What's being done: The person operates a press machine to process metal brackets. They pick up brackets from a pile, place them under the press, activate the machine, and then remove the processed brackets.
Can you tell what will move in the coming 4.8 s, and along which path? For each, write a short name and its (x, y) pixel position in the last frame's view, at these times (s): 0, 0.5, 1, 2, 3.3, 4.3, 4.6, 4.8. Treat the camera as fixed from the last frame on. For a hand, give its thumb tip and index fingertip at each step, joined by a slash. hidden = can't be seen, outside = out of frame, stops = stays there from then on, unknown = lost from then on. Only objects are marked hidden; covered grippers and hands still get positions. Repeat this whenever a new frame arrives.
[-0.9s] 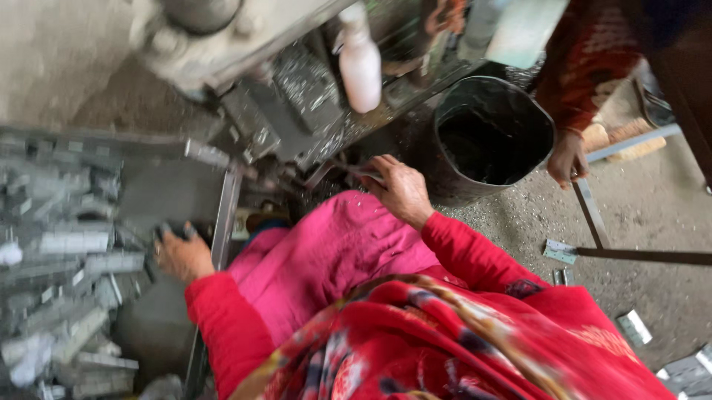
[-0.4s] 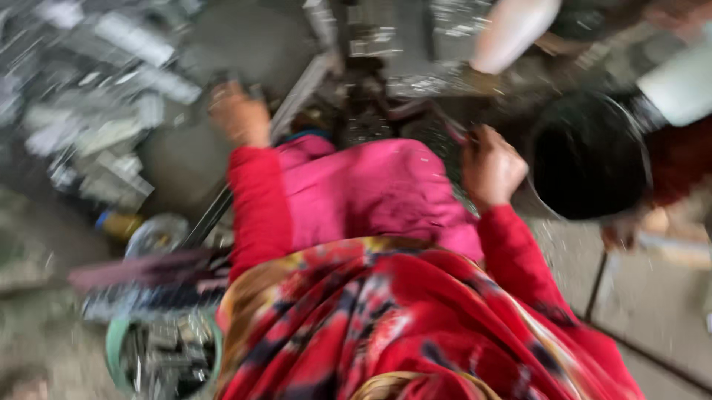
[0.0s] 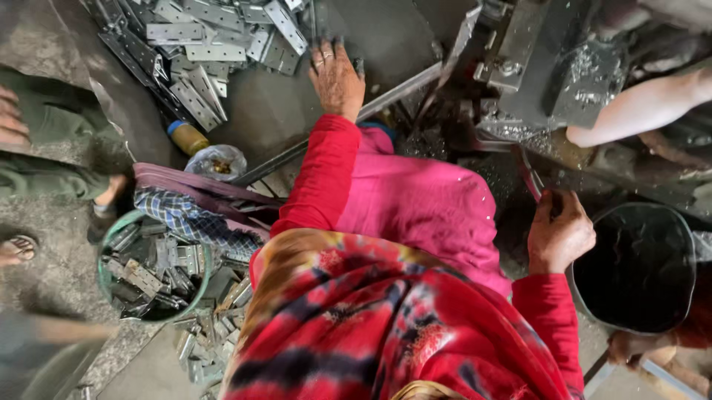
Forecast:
steel hinge bracket: hidden (305, 42) (331, 50) (560, 147) (538, 69) (528, 59) (531, 49) (525, 110)
bent metal lever handle: (526, 172) (525, 175) (530, 175) hidden (516, 183) (511, 186) (506, 196) (529, 178)
left hand: (356, 65)/(334, 39) (324, 77)/(314, 70) (342, 79)/(338, 46) (553, 164)/(554, 139) (526, 112)/(518, 93) (515, 99)/(517, 79) (515, 101)/(517, 81) (496, 150)/(508, 125)
right hand: (545, 192)/(551, 194) (564, 181)/(567, 184) (562, 176)/(569, 183) (548, 192)/(580, 158) (512, 205)/(526, 213) (508, 211)/(524, 226) (502, 214)/(516, 222) (540, 185)/(564, 186)

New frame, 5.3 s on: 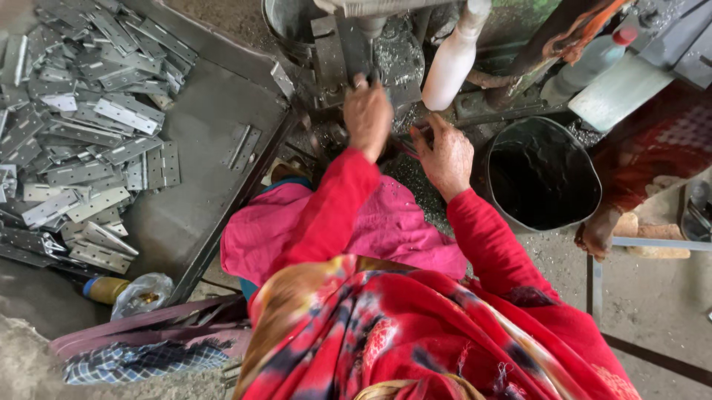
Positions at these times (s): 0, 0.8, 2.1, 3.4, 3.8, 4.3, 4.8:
steel hinge bracket: (370, 67) (359, 82) (351, 65) hidden hidden hidden hidden
steel hinge bracket: (241, 147) (241, 147) (241, 147) (272, 138) (265, 161) (279, 153) (263, 156)
bent metal lever handle: (405, 144) (402, 169) (398, 167) (412, 150) (411, 154) (416, 150) (408, 141)
left hand: (378, 96)/(376, 89) (378, 104)/(359, 90) (362, 93)/(353, 76) (270, 153)/(242, 135) (247, 173)/(227, 164) (254, 173)/(247, 173) (242, 172)/(228, 176)
right hand: (411, 133)/(424, 130) (408, 173)/(428, 167) (408, 182)/(427, 188) (432, 146)/(446, 146) (434, 148)/(446, 151) (438, 146)/(449, 148) (431, 138)/(444, 135)

